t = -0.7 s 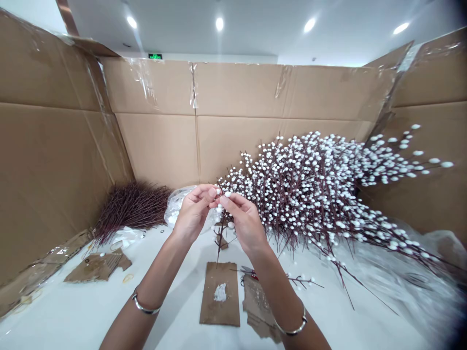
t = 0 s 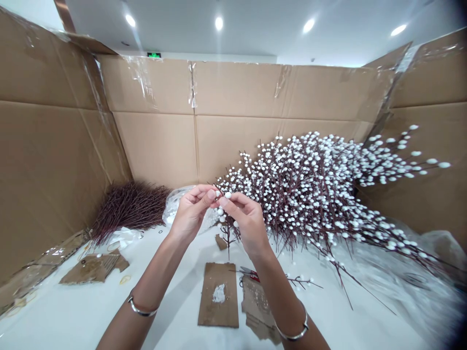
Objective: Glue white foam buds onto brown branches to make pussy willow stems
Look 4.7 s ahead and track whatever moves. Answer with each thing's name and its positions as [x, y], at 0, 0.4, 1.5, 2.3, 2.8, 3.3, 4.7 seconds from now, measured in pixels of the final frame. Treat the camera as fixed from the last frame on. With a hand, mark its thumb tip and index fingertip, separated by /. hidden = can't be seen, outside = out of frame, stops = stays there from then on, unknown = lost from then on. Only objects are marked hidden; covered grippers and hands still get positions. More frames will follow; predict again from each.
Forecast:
brown branch with white buds: [226, 216] [229, 214] [228, 213] [228, 214] [228, 215] [231, 217] [197, 210]
left hand: [216, 192]/[216, 192] [215, 192]/[216, 193] [216, 189]/[216, 192] [218, 192]/[216, 194] [220, 194]/[218, 196] [220, 194]/[220, 196] [181, 175]/[178, 169]
right hand: [221, 200]/[219, 205] [224, 200]/[221, 206] [221, 199]/[218, 202] [221, 200]/[221, 204] [222, 201]/[222, 206] [223, 200]/[222, 205] [198, 234]/[201, 236]

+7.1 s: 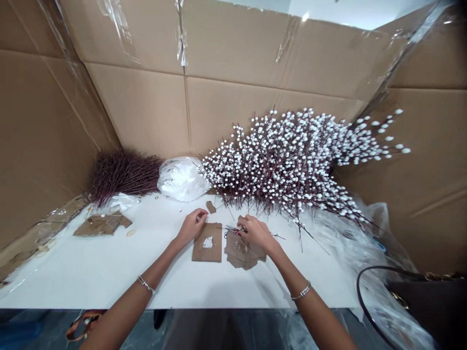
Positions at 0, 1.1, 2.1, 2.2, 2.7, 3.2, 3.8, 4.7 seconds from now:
thin-tipped stem with white buds: [255, 232] [302, 183] [260, 209] [261, 208] [260, 209] [251, 213] [250, 213] [238, 214]
bare brown branch: hidden hidden hidden [132, 182] [142, 168] [204, 188] [201, 189] [188, 184]
left hand: [206, 215]/[208, 216] [201, 212]/[203, 213] [137, 179]/[131, 181] [134, 177]/[126, 178] [130, 150]/[127, 156] [212, 197]/[210, 197] [220, 211]/[214, 204] [204, 210]/[202, 212]
right hand: [242, 230]/[239, 229] [271, 186]/[268, 184] [234, 211]/[232, 217] [234, 212]/[231, 218] [233, 214]/[230, 218] [229, 221]/[221, 225] [230, 218]/[221, 223] [221, 226]/[223, 232]

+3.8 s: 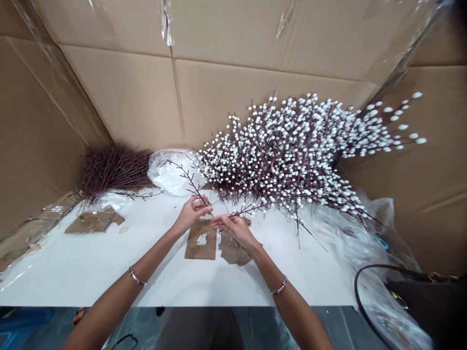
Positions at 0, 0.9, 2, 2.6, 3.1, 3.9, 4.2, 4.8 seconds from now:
bare brown branch: [193, 186] [179, 180] [190, 181] [192, 179] stops
left hand: [213, 209]/[208, 201] [196, 207]/[196, 209] [203, 211]/[201, 213] stops
right hand: [223, 217]/[214, 221] [215, 224]/[218, 230] [211, 227]/[214, 238] [209, 231]/[211, 237] stops

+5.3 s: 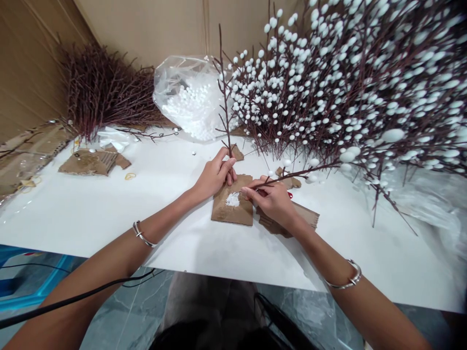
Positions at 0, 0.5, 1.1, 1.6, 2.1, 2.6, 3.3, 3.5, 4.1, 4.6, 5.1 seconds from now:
thin-tipped stem with white buds: [306, 171] [289, 165] [281, 164] [337, 171] [396, 211] [398, 223] [387, 223] [387, 222] [385, 223] [387, 225] [388, 226]
bare brown branch: [225, 97] [225, 97] [231, 100] [239, 97] [254, 128] [263, 143] [263, 145] [263, 145] [263, 146] [262, 144] [265, 146]
left hand: [238, 159]/[235, 163] [238, 158]/[235, 163] [240, 160]/[237, 164] [249, 164]/[243, 167] [257, 179]/[262, 186] [261, 185]/[271, 192] [260, 187]/[270, 194] [260, 185]/[270, 192] [259, 185]/[268, 194] stops
right hand: [243, 189]/[244, 198] [244, 187]/[249, 202] [240, 183]/[246, 199] [280, 160]/[270, 168] [297, 171]/[290, 169] [292, 175]/[287, 169] [288, 175]/[284, 170] stops

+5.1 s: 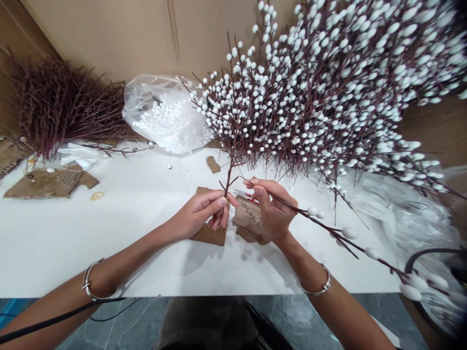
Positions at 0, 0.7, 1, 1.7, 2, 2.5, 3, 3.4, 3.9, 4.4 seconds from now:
left hand: [230, 199]/[237, 208] [229, 198]/[237, 208] [229, 199]/[237, 207] [226, 196]/[239, 201] [227, 195]/[241, 202] [227, 195]/[239, 202] [227, 195]/[240, 201] [227, 195]/[240, 201] [227, 195]/[239, 201] [217, 190]/[221, 202]

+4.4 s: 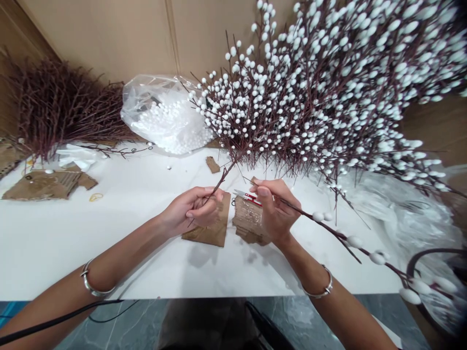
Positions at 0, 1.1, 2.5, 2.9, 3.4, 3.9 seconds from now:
thin-tipped stem with white buds: [334, 232] [323, 241] [322, 242] [321, 244] [319, 245] [319, 248]
right hand: [260, 188]/[253, 186] [253, 190]/[246, 184] stops

